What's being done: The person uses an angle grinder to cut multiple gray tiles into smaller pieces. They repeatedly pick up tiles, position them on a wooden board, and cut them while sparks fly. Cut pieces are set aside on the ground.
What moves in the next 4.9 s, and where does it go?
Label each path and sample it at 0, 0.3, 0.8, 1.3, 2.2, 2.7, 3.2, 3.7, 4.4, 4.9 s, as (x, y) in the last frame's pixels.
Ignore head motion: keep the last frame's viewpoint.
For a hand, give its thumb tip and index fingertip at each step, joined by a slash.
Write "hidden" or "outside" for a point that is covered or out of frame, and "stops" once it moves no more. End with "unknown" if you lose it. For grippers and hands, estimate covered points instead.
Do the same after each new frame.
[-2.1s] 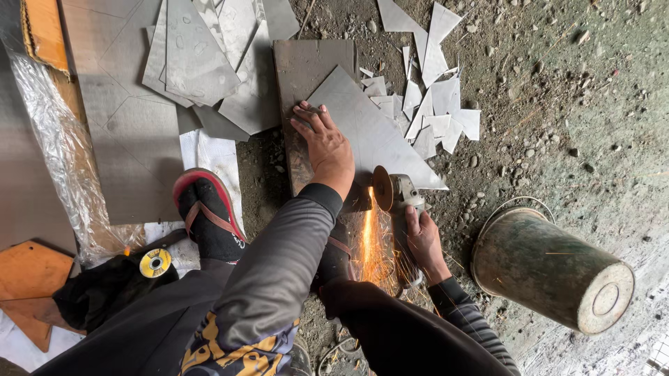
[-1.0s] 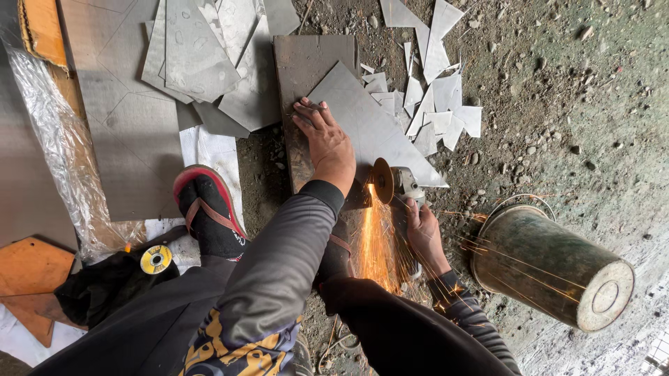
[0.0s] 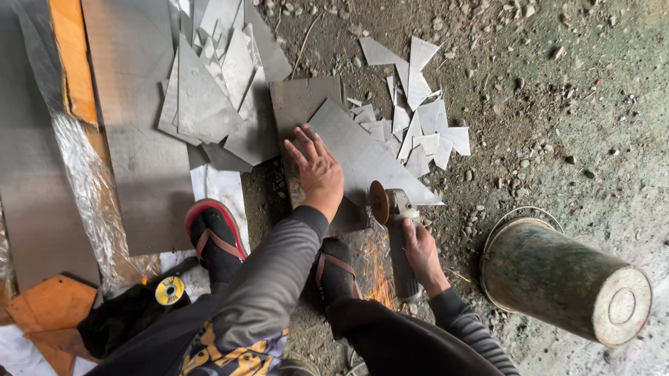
angle grinder: (398, 222) (410, 219) (405, 224) (402, 220) (394, 207) (392, 206) (394, 200) (394, 196) stops
gray metal sheet tile: (358, 156) (357, 146) (361, 133) stops
left hand: (324, 163)/(315, 136) (346, 180)/(322, 127) (337, 160)/(321, 111) (343, 166)/(324, 111) (329, 138)/(324, 107) stops
right hand: (408, 221)/(404, 233) (424, 218)/(413, 225) (420, 223)/(408, 232) (414, 218)/(405, 222) (401, 204)/(400, 220) (399, 201)/(399, 209) (399, 196)/(403, 205) (400, 193)/(402, 201) (398, 191)/(395, 197) (399, 191)/(400, 203)

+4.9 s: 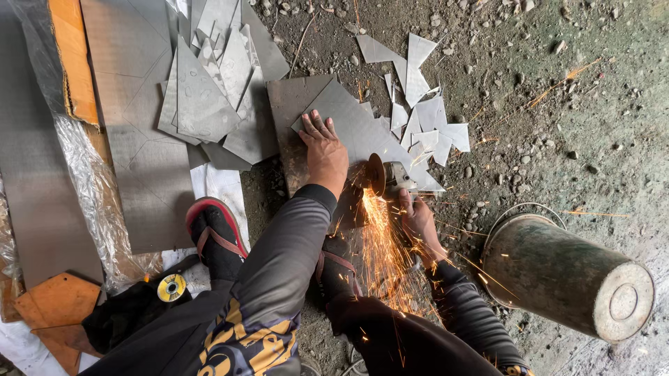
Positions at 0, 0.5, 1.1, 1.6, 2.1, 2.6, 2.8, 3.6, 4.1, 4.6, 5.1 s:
angle grinder: (398, 194) (397, 192) (396, 192) (395, 192) (431, 215) (445, 228) (445, 227) (431, 224) (400, 210) (397, 206) (396, 204)
gray metal sheet tile: (361, 137) (359, 138) (359, 139) (360, 138) (360, 145) (366, 171) (370, 179) (284, 189) (268, 201) stops
left hand: (331, 145)/(327, 114) (330, 146)/(326, 116) (329, 144)/(325, 115) (330, 146)/(325, 117) (337, 135)/(366, 107) (362, 168)/(372, 122) (364, 169)/(358, 143) (270, 159)/(268, 163) (252, 169)/(249, 171) stops
right hand: (405, 192)/(406, 204) (403, 189)/(403, 198) (403, 189)/(397, 196) (403, 189)/(401, 198) (447, 216)/(431, 223) (463, 230)/(441, 235) (464, 231)/(442, 234) (448, 227)/(431, 231) (410, 207)/(403, 216) (407, 203)/(402, 212) (404, 200)/(401, 214)

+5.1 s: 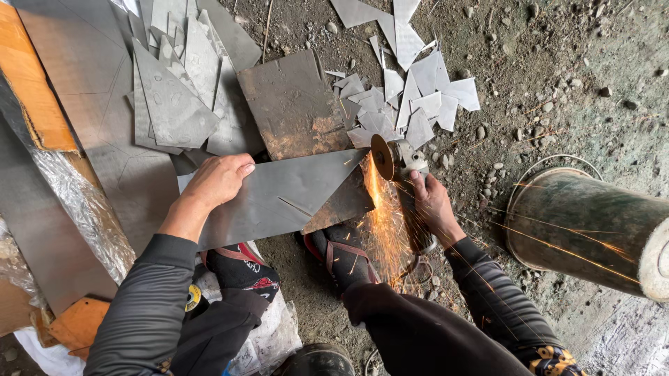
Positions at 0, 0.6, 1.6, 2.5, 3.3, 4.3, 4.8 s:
angle grinder: (408, 178) (404, 183) (456, 194) (447, 196) (412, 208) (414, 200) (414, 198)
gray metal sheet tile: (271, 195) (269, 196) (335, 151) (377, 135) (384, 133) (382, 136) (380, 137)
left hand: (251, 165)/(250, 165) (250, 166)/(250, 166) (350, 182)/(345, 177) (360, 197)/(351, 163) (364, 199)/(351, 165) stops
right hand: (415, 174)/(414, 186) (410, 176)/(412, 186) (473, 191)/(454, 200) (463, 195)/(448, 204) (421, 206)/(418, 204) (423, 199)/(422, 209) (422, 196)/(422, 207)

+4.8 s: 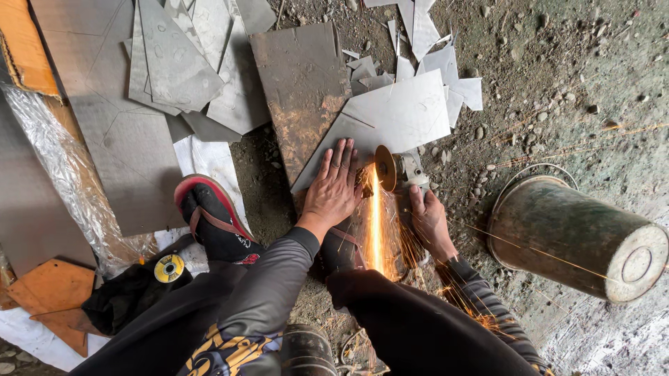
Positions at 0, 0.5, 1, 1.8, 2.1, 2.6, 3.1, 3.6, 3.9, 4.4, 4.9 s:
angle grinder: (407, 189) (409, 186) (410, 181) (408, 175) (408, 174) (408, 171) (408, 169) (408, 166) stops
gray metal sheet tile: (384, 122) (385, 122) (384, 120) (384, 118) (385, 118) (384, 114) (385, 112) (385, 111) (386, 110) stops
right hand: (416, 188)/(413, 199) (417, 185)/(414, 193) (418, 180)/(413, 189) (416, 174)/(416, 183) (415, 172)/(416, 190) (416, 170)/(416, 180) (415, 168)/(409, 177) (416, 162)/(414, 176) (417, 162)/(413, 173) (417, 159)/(413, 173) (412, 160)/(407, 173)

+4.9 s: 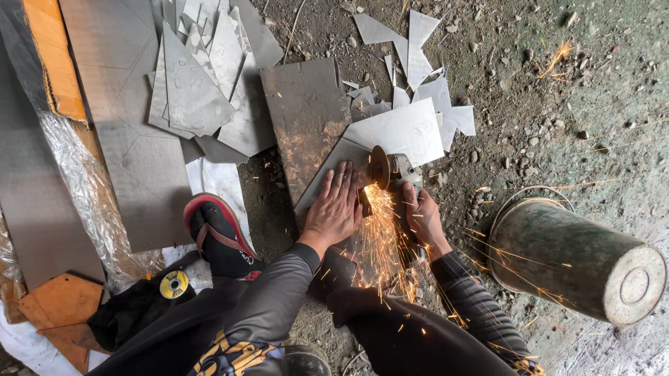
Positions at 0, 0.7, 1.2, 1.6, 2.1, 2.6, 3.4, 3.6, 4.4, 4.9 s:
angle grinder: (401, 188) (399, 189) (426, 211) (441, 229) (439, 208) (438, 213) (443, 230) (452, 232) (431, 231) (420, 246)
gray metal sheet tile: (385, 136) (398, 128) (398, 128) (398, 128) (398, 128) (398, 128) (398, 128) (415, 147) (357, 137) (365, 155)
pointed gray metal piece: hidden (336, 171) (341, 163) (333, 156) (331, 155) (302, 157) hidden hidden hidden hidden
left hand: (361, 204)/(354, 171) (360, 205)/(352, 171) (353, 198)/(348, 167) (304, 182)/(284, 152) (283, 191)/(282, 188) (275, 173)/(274, 170) (363, 92)/(361, 82) (404, 123)/(396, 121) (346, 166)/(344, 167) (357, 197)/(344, 159)
right hand: (409, 186)/(405, 198) (406, 185)/(408, 204) (441, 208)/(426, 217) (456, 230)/(439, 234) (460, 208)/(437, 210) (455, 213)/(437, 219) (457, 231)/(442, 238) (469, 232)/(450, 237) (445, 231)/(436, 233) (432, 248)/(425, 242)

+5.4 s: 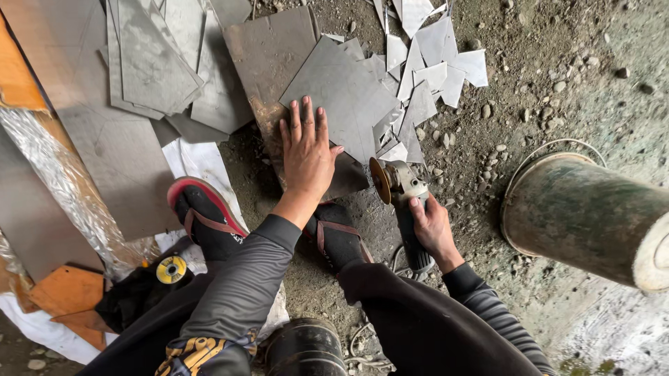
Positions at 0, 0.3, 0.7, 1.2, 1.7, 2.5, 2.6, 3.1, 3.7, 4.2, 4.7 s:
angle grinder: (405, 198) (404, 196) (403, 194) (407, 192) (405, 187) (408, 185) (408, 185) (408, 178) (407, 177) stops
left hand: (341, 150)/(320, 109) (343, 146)/(318, 110) (348, 147)/(317, 109) (348, 146)/(319, 110) (344, 144)/(320, 112) (349, 145)/(322, 111) (343, 140)/(321, 109) (342, 140)/(322, 110) (334, 137)/(323, 111) stops
right hand: (413, 199)/(411, 195) (412, 198)/(413, 193) (411, 195)/(412, 194) (415, 193)/(414, 197) (413, 187)/(418, 193) (414, 185)/(419, 196) (416, 184)/(420, 194) (415, 179)/(415, 187) (414, 175)/(415, 182) stops

